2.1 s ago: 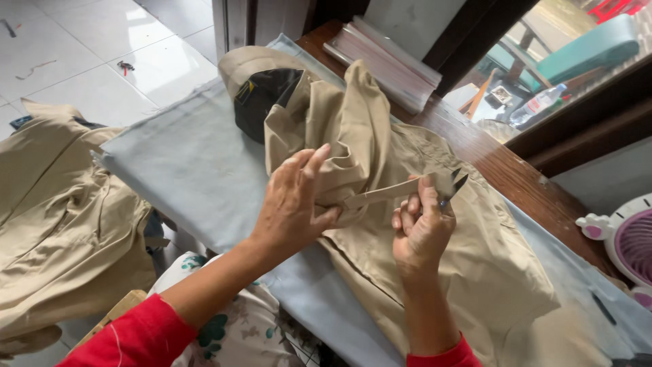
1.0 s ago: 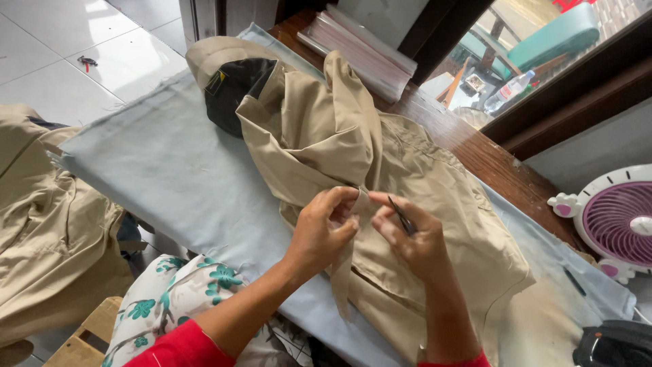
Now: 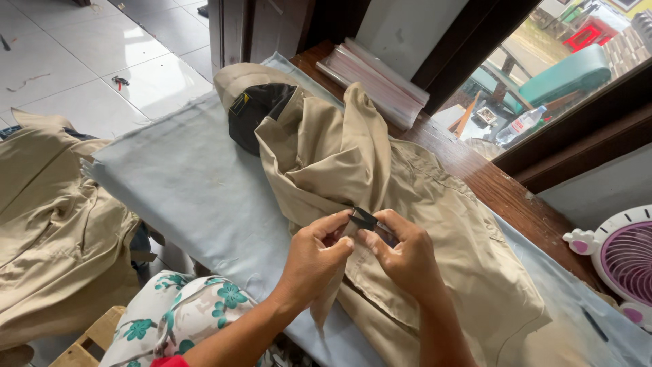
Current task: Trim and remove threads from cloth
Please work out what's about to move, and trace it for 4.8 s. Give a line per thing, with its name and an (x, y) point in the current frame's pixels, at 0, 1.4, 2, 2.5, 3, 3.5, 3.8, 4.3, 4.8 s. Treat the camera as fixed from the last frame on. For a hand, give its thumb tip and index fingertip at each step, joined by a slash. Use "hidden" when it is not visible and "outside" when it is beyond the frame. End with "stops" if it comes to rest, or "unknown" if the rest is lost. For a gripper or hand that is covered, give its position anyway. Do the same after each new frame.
khaki shirt with black collar lining: (387, 199) (377, 200) (373, 199) (371, 198) (373, 199) (376, 196) (377, 196) (385, 199) (387, 201)
black thread snips: (373, 224) (381, 221) (383, 225) (413, 294) (377, 231) (373, 241) (375, 231) (357, 251) (405, 207)
left hand: (344, 244)/(358, 215) (350, 214)/(340, 213) (348, 231)/(340, 215) (331, 227)/(332, 221) (323, 212)/(339, 228) (329, 220)/(341, 237) (326, 223)/(331, 241) (274, 212)/(282, 212) (335, 164)/(355, 114)
right hand: (362, 234)/(367, 233) (357, 234)/(357, 234) (364, 225)/(364, 230) (385, 316)/(392, 322) (354, 228)/(347, 223) (342, 240)/(343, 231) (357, 232)/(360, 240) (340, 258)/(335, 256) (399, 197)/(382, 197)

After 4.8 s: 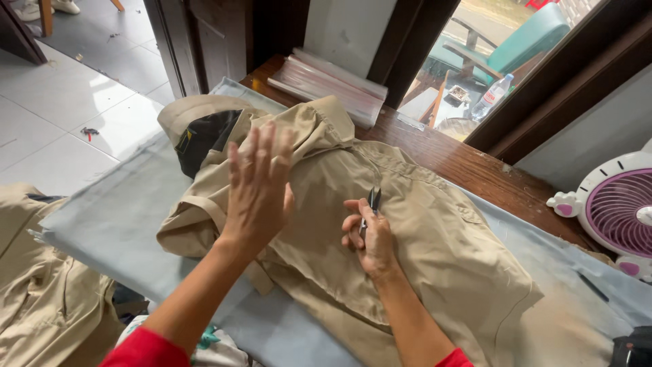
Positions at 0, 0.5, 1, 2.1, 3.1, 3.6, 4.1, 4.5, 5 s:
khaki shirt with black collar lining: (341, 209) (352, 225) (341, 219) (326, 215) (356, 213) (374, 210) (367, 204) (361, 204) (353, 206)
black thread snips: (370, 209) (373, 211) (322, 251) (223, 210) (337, 238) (344, 236) (341, 243) (341, 321) (328, 247)
left hand: (285, 181)/(288, 130) (248, 227)/(251, 231) (222, 190)/(252, 172) (268, 326)/(281, 325) (282, 323)/(281, 296) (321, 253)/(310, 248) (299, 265)/(300, 255) (295, 262)/(291, 253) (303, 270)/(301, 254)
right hand: (362, 199)/(346, 203) (378, 190)/(352, 194) (300, 267)/(306, 274) (216, 222)/(225, 191) (323, 248)/(324, 243) (324, 247)/(326, 237) (324, 253)/(325, 259) (318, 355)/(327, 356) (313, 248)/(310, 248)

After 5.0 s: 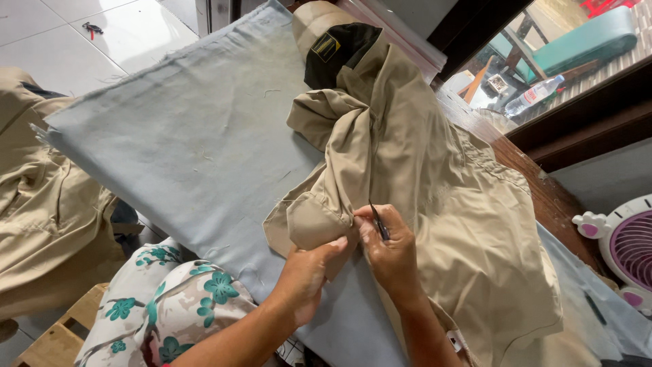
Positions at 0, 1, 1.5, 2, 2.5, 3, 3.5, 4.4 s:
black thread snips: (379, 222) (375, 248) (383, 232) (369, 228) (369, 232) (383, 228) (377, 232) (390, 221)
left hand: (346, 241)/(341, 222) (353, 252)/(366, 241) (344, 233)/(358, 229) (333, 221)/(344, 216) (336, 227)/(348, 221) (339, 227)/(353, 224) (337, 248)/(345, 233) (341, 243)/(351, 226)
right hand: (361, 220)/(357, 219) (352, 247)/(350, 234) (362, 240)/(365, 250) (361, 237)/(370, 238) (362, 237)/(368, 241) (366, 235)/(373, 222) (369, 243)/(367, 232) (380, 231)/(379, 220)

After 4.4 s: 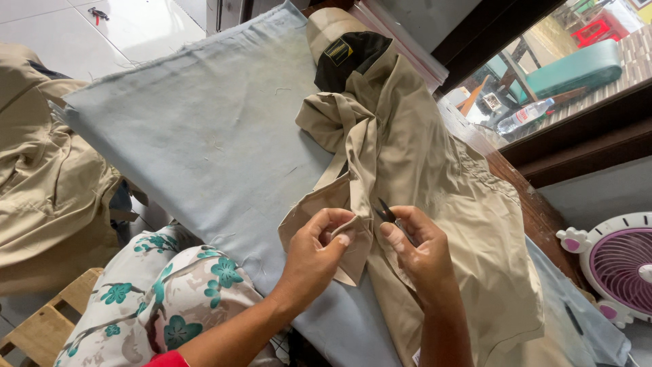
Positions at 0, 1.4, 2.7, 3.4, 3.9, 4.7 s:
black thread snips: (393, 219) (381, 228) (460, 214) (427, 234) (396, 244) (367, 223)
left hand: (345, 237)/(356, 222) (352, 226)/(365, 223) (320, 221)/(302, 193) (359, 238)/(353, 225) (351, 225)/(364, 222) (330, 208)/(346, 207)
right hand: (383, 228)/(383, 218) (372, 230)/(377, 241) (435, 218)/(437, 199) (401, 234)/(395, 219) (377, 229)/(375, 227) (357, 227)/(361, 219)

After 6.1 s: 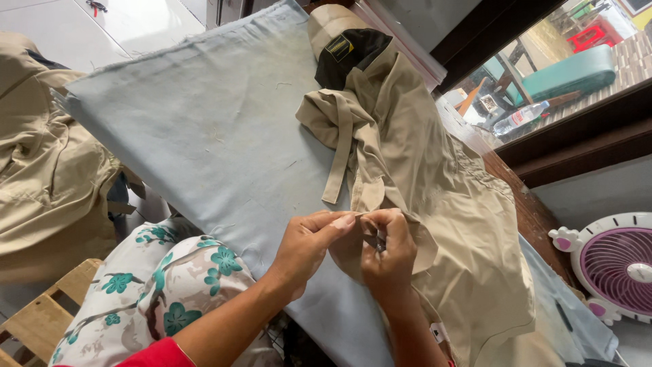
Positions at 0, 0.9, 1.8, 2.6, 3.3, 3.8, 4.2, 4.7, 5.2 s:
black thread snips: (377, 239) (360, 220) (402, 215) (370, 219) (370, 223) (361, 225) (425, 217) (434, 216) (436, 206)
left hand: (350, 221)/(362, 219) (330, 209)/(339, 206) (348, 222)/(360, 233) (329, 209)/(346, 208) (325, 203)/(338, 214) (329, 211)/(340, 219) (308, 197)/(317, 205) (324, 192)/(330, 191) (271, 180)/(301, 175)
right hand: (374, 232)/(370, 224) (352, 223)/(358, 221) (380, 215)/(377, 223) (362, 226)/(362, 214) (360, 230)/(360, 218) (353, 226)/(353, 221) (397, 225)/(404, 212) (408, 220)/(409, 217) (411, 206)/(411, 203)

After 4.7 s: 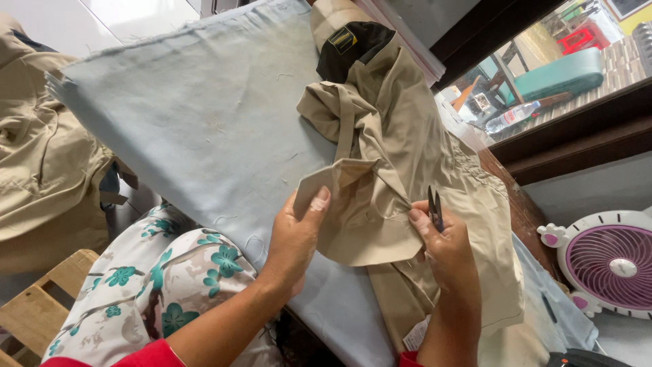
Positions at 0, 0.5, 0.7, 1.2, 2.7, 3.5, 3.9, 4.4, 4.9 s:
khaki shirt with black collar lining: (410, 175) (409, 179) (409, 181) (411, 182) (403, 175) (396, 172) stops
black thread snips: (435, 210) (437, 200) (433, 198) (393, 210) (406, 231) (388, 259) (370, 217) (365, 218) (380, 226)
left hand: (330, 184)/(335, 184) (276, 171)/(305, 167) (262, 162)/(289, 150) (333, 194)/(340, 195) (335, 201)/(343, 205) (330, 199)/(339, 204) (329, 200)/(336, 198) (334, 203)/(342, 207) (333, 201)/(342, 204)
right hand: (410, 213)/(410, 211) (413, 200)/(413, 197) (412, 201)/(410, 192) (365, 213)/(366, 205) (378, 228)/(381, 251) (363, 263)/(363, 270) (367, 226)/(365, 200) (359, 226)/(358, 199) (361, 235)/(366, 213)

